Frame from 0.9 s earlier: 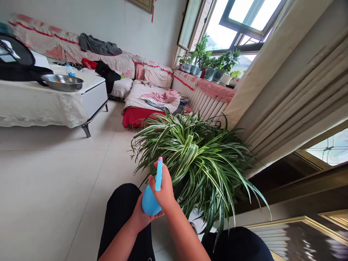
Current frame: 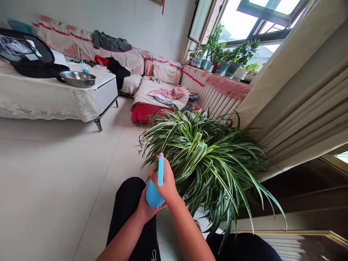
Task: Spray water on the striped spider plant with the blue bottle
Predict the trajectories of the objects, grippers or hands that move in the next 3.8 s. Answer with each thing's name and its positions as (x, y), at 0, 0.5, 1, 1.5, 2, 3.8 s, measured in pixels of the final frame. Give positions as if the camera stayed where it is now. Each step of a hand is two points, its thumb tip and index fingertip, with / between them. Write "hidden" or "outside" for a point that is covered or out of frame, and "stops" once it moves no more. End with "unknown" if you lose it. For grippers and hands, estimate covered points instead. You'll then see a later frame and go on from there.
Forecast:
blue spray bottle with pink nozzle: (156, 188) (165, 198) (170, 221) (179, 226) (193, 240) (262, 237)
left hand: (150, 185)/(160, 183) (160, 194)/(169, 200) (170, 210)/(173, 226) (176, 212)/(181, 223) (190, 224)/(195, 235) (246, 260)/(234, 222)
right hand: (152, 172)/(156, 158) (163, 184)/(163, 172) (171, 206)/(170, 199) (180, 210)/(185, 194) (195, 225)/(196, 214) (264, 227)/(256, 210)

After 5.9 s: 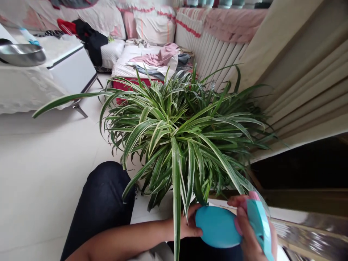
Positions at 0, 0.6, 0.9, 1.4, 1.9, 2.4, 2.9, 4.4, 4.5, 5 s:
blue spray bottle with pink nozzle: (231, 226) outside outside outside outside (113, 240) (129, 229) (132, 243) (133, 243) (137, 259)
left hand: (202, 239)/(205, 204) outside/(204, 235) outside outside outside/(159, 244) (115, 235)/(118, 214) (131, 229)/(138, 206) outside/(147, 225) (137, 260)/(147, 220) (149, 251)/(158, 223)
right hand: (236, 207)/(234, 199) (231, 237)/(229, 231) outside outside outside/(143, 240) (136, 215)/(118, 218) (145, 214)/(135, 213) (146, 250)/(148, 219) (146, 251)/(153, 218) outside/(149, 214)

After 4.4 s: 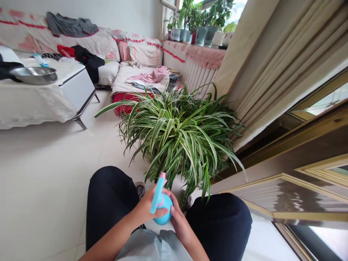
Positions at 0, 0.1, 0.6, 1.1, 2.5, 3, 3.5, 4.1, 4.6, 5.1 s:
blue spray bottle with pink nozzle: (161, 204) (162, 204) (168, 210) (169, 217) (182, 190) (199, 182) (213, 185) (220, 187) (220, 190) (220, 193)
left hand: (167, 213)/(169, 192) (169, 210)/(168, 189) (175, 206)/(177, 190) (171, 221)/(177, 197) (169, 184)/(179, 185) (186, 174)/(193, 179) (200, 175)/(208, 182) (206, 177)/(213, 182) (207, 180)/(215, 187) (208, 183)/(214, 190)
right hand: (172, 205)/(168, 191) (173, 205)/(172, 189) (159, 213)/(170, 182) (161, 208)/(171, 187) (181, 178)/(192, 156) (206, 170)/(207, 164) (222, 168)/(223, 164) (232, 169)/(232, 163) (231, 170)/(234, 160) (232, 175)/(236, 165)

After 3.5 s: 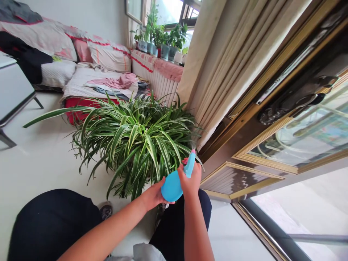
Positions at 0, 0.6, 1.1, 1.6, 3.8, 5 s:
blue spray bottle with pink nozzle: (176, 182) (183, 183) (184, 186) (185, 189) (121, 222) (108, 217)
left hand: (166, 176)/(175, 181) (173, 176)/(179, 180) (175, 180)/(182, 184) (175, 182)/(181, 188) (127, 222)/(130, 190) (99, 197)/(104, 196)
right hand: (181, 165)/(182, 161) (190, 164)/(190, 159) (190, 165)/(192, 157) (192, 169)/(195, 161) (109, 224)/(119, 192) (128, 207)/(124, 204)

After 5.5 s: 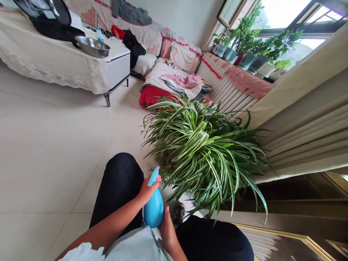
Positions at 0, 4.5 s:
blue spray bottle with pink nozzle: (153, 202) (194, 226)
left hand: (161, 183)/(162, 179) (184, 207)/(191, 229)
right hand: (168, 206)/(159, 198) (211, 233)/(216, 195)

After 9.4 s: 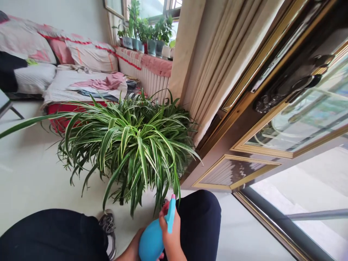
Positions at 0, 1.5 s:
blue spray bottle with pink nozzle: (156, 235) (128, 240)
left hand: (151, 225)/(159, 237) (134, 229)/(128, 205)
right hand: (161, 210)/(163, 208) (122, 237)/(132, 208)

